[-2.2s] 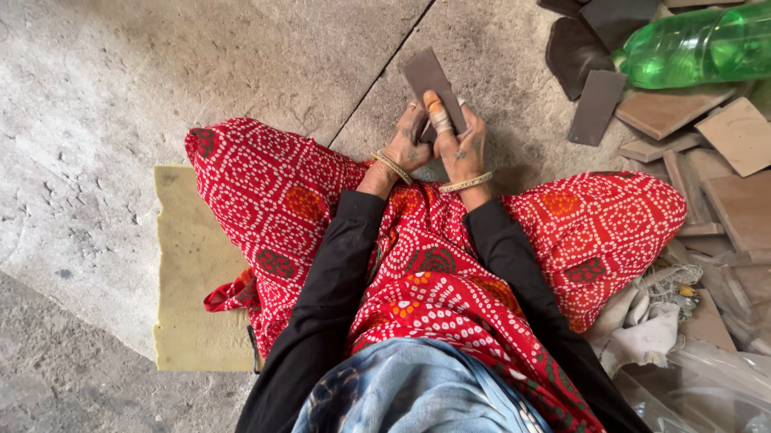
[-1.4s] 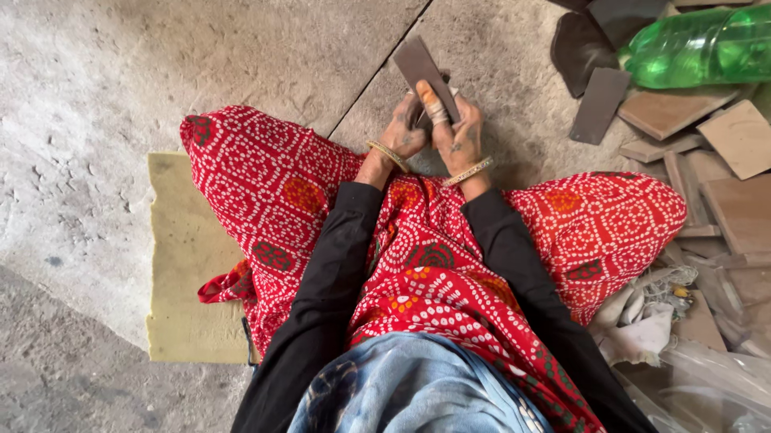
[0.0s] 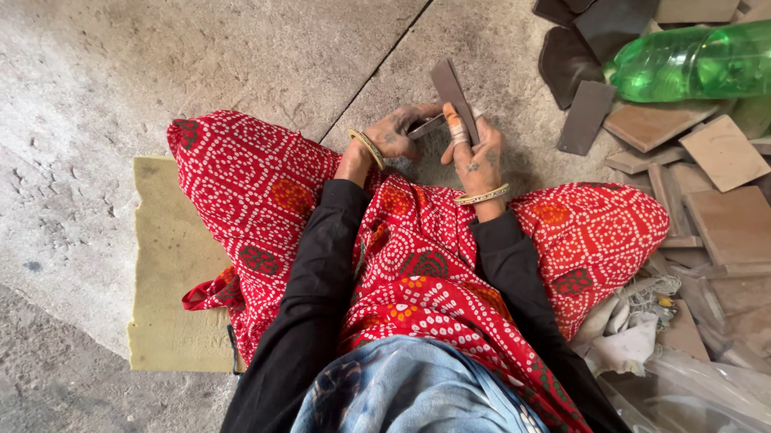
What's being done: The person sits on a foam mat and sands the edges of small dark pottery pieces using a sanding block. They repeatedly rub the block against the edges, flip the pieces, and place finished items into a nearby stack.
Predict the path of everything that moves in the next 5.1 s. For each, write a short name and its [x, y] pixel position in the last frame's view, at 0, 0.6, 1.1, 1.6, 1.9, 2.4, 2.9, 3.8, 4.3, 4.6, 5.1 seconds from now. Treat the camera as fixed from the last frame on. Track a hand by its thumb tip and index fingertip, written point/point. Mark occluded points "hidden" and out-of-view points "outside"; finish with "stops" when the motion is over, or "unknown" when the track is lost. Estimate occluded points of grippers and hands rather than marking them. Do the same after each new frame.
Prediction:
rectangular brown sanding block: [455, 102] [501, 100] [449, 111] [443, 100] [436, 89] [431, 84] [432, 77] [412, 95] [413, 94] [412, 109] [422, 102]
flat dark pottery piece: [426, 126] [427, 110] [418, 119] [425, 126] [423, 124] [422, 121] [424, 117] [414, 133] [417, 128] [405, 143] [409, 138]
left hand: [411, 158]/[445, 109] [422, 151]/[441, 88] [425, 150]/[429, 86] [435, 140]/[440, 109] [442, 138]/[434, 92] [430, 136]/[435, 102] [432, 138]/[431, 95] [415, 147]/[414, 118] [406, 150]/[414, 114] [401, 153]/[407, 122] [406, 146]/[414, 123]
right hand: [454, 124]/[448, 109] [486, 122]/[494, 96] [437, 126]/[460, 91] [441, 108]/[463, 82] [434, 97]/[450, 77] [436, 86]/[447, 71] [438, 78]/[442, 64] [421, 92]/[427, 78] [424, 87]/[427, 79] [421, 99]/[428, 91] [426, 106]/[432, 97]

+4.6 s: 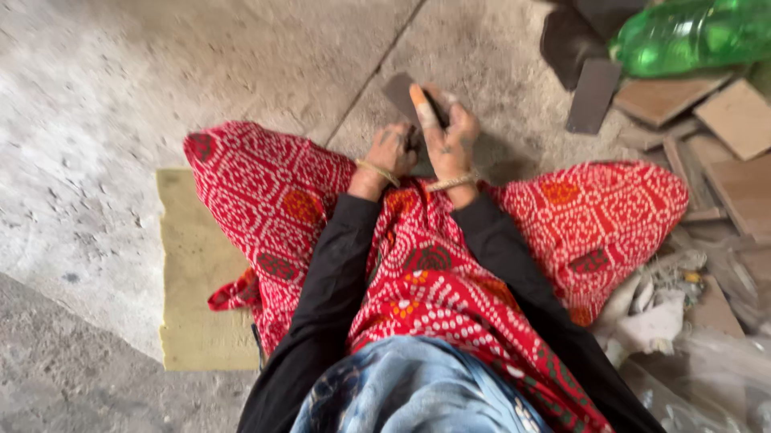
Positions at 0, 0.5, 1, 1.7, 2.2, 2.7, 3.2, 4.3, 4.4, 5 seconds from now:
rectangular brown sanding block: [416, 106] [425, 98] [408, 100] [426, 102] [426, 93] [414, 91] [406, 98] [442, 78] [448, 74] [426, 79]
flat dark pottery piece: [412, 141] [416, 135] [401, 140] [409, 136] [414, 136] [378, 134] hidden [431, 124] [436, 116] [426, 120]
left hand: [409, 151]/[413, 119] [414, 143]/[419, 119] [398, 151]/[402, 128] [408, 147]/[422, 122] [406, 146]/[415, 129] [383, 138]/[388, 123] [426, 133]/[423, 111] [427, 140]/[429, 93] [425, 138]/[431, 90] [422, 145]/[427, 97]
right hand: [424, 95]/[430, 87] [429, 101]/[435, 92] [407, 96]/[427, 80] [429, 109]/[444, 87] [421, 98]/[438, 72] [404, 96]/[419, 80] [404, 98]/[421, 81] [448, 81]/[450, 77] [455, 67]/[452, 66] [438, 70]/[434, 82]

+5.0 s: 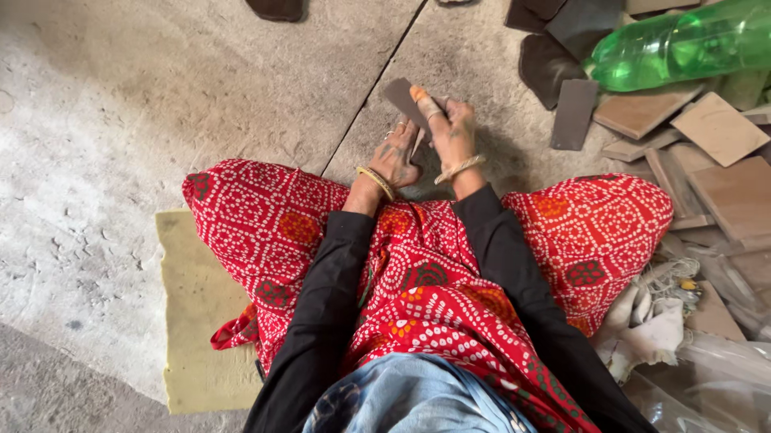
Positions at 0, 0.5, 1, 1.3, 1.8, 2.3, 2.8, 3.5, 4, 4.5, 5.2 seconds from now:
rectangular brown sanding block: [413, 106] [430, 106] [464, 107] [443, 118] [442, 119] [442, 111] [437, 97] [424, 104] [404, 122] [423, 113] [396, 132]
flat dark pottery piece: [417, 143] [417, 145] [420, 132] [420, 137] [420, 136] [422, 137] [430, 143] [410, 150] [402, 160] [409, 154] [399, 170]
left hand: [414, 167]/[416, 121] [408, 171]/[420, 117] [414, 166]/[433, 107] [419, 160]/[436, 124] [422, 162]/[445, 132] [431, 145]/[439, 127] [430, 154]/[429, 106] [408, 167]/[409, 121] [407, 167]/[408, 143] [403, 175]/[411, 134] [405, 177]/[398, 160]
right hand: [424, 97]/[421, 107] [435, 97]/[432, 102] [467, 117]/[468, 113] [445, 125]/[458, 109] [439, 121]/[451, 110] [438, 117]/[452, 105] [435, 101]/[454, 92] [431, 109]/[436, 106] [409, 115]/[412, 134] [424, 119]/[429, 120] [403, 137]/[410, 130]

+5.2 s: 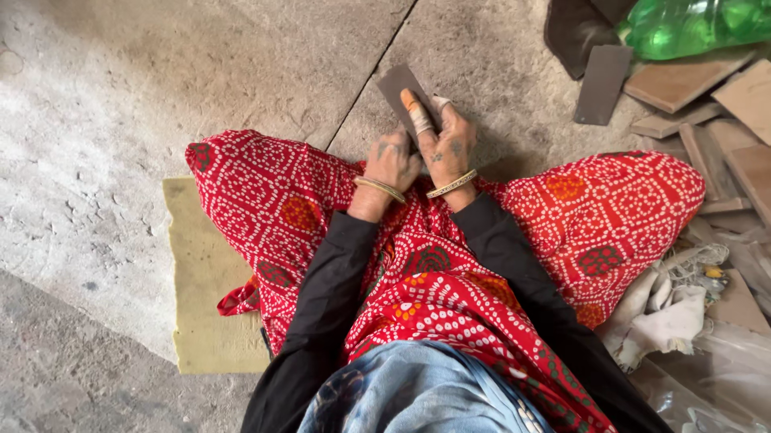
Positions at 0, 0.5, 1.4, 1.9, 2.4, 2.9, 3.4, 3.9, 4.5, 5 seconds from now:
rectangular brown sanding block: [410, 103] [409, 95] [410, 86] [429, 79] [410, 97] [413, 112] [426, 81] [427, 75] [434, 81] [426, 92]
flat dark pottery piece: [412, 146] [412, 146] [413, 133] [420, 127] [418, 140] [421, 150] [425, 126] [420, 126] [423, 129] [415, 134]
left hand: [418, 152]/[411, 135] [414, 155]/[410, 122] [412, 155]/[410, 124] [414, 149]/[421, 108] [428, 153]/[430, 114] [431, 152]/[429, 130] [417, 153]/[420, 105] stops
right hand: [416, 109]/[425, 102] [422, 102]/[429, 102] [407, 90]/[421, 89] [433, 70]/[438, 91] [413, 97]/[415, 93] [414, 107]/[423, 98] [422, 82]/[427, 78] [435, 76]/[447, 73] [433, 90]/[440, 72] [430, 94]/[444, 79]

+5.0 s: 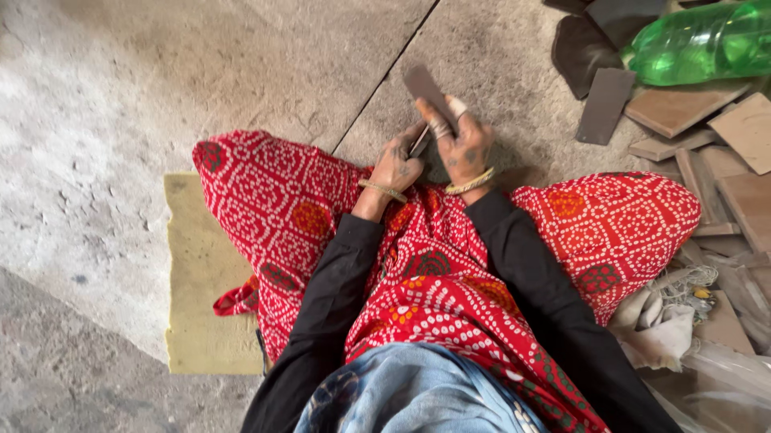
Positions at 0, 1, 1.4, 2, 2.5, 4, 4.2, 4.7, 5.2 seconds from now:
rectangular brown sanding block: [432, 101] [426, 103] [437, 101] [451, 70] [432, 104] [462, 104] [419, 122] [391, 114] [376, 103]
flat dark pottery piece: [419, 141] [423, 145] [430, 148] [429, 133] [424, 147] [405, 106] [399, 108] [418, 110] [419, 99]
left hand: [414, 160]/[427, 116] [423, 159]/[424, 124] [428, 166]/[430, 123] [413, 165]/[422, 122] [417, 168]/[421, 128] [421, 112]/[400, 64] [349, 86]/[391, 66] [344, 85]/[398, 53] [360, 82]/[397, 48]
right hand: [437, 103]/[451, 90] [423, 111]/[431, 100] [433, 111]/[447, 96] [453, 81]/[465, 70] [434, 108]/[439, 92] [459, 117]/[469, 94] [421, 141]/[425, 108] [382, 160]/[391, 108] [365, 147]/[374, 88]

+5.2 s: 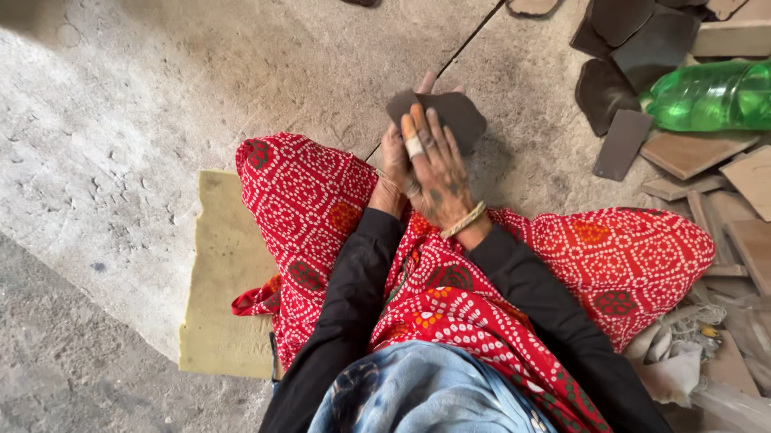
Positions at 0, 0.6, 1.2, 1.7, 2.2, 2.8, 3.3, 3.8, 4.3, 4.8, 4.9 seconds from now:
rectangular brown sanding block: [410, 123] [399, 127] [429, 90] [399, 129] [434, 111] [411, 106] [414, 76] [404, 103] [432, 81] [422, 102] [438, 73]
flat dark pottery piece: [448, 123] [434, 115] [401, 116] [390, 112] [404, 121] [438, 110] [418, 115] [442, 106] [415, 104] [417, 112] [421, 115]
left hand: [395, 102]/[432, 74] [375, 106]/[424, 73] [379, 110]/[389, 86] [364, 102]/[397, 89] [384, 113]/[414, 110] [378, 106]/[436, 73] [362, 109]/[411, 64] [376, 101]/[427, 57] [352, 99]/[417, 52] [358, 93]/[427, 65] [368, 91]/[434, 73]
right hand: [395, 162]/[408, 109] [389, 175]/[404, 109] [393, 156]/[422, 100] [386, 165]/[412, 116] [397, 172]/[426, 121] [393, 156]/[416, 91] [387, 151]/[418, 86] [382, 159]/[405, 92] [399, 151]/[434, 83] [400, 149]/[434, 75] [406, 144]/[442, 69]

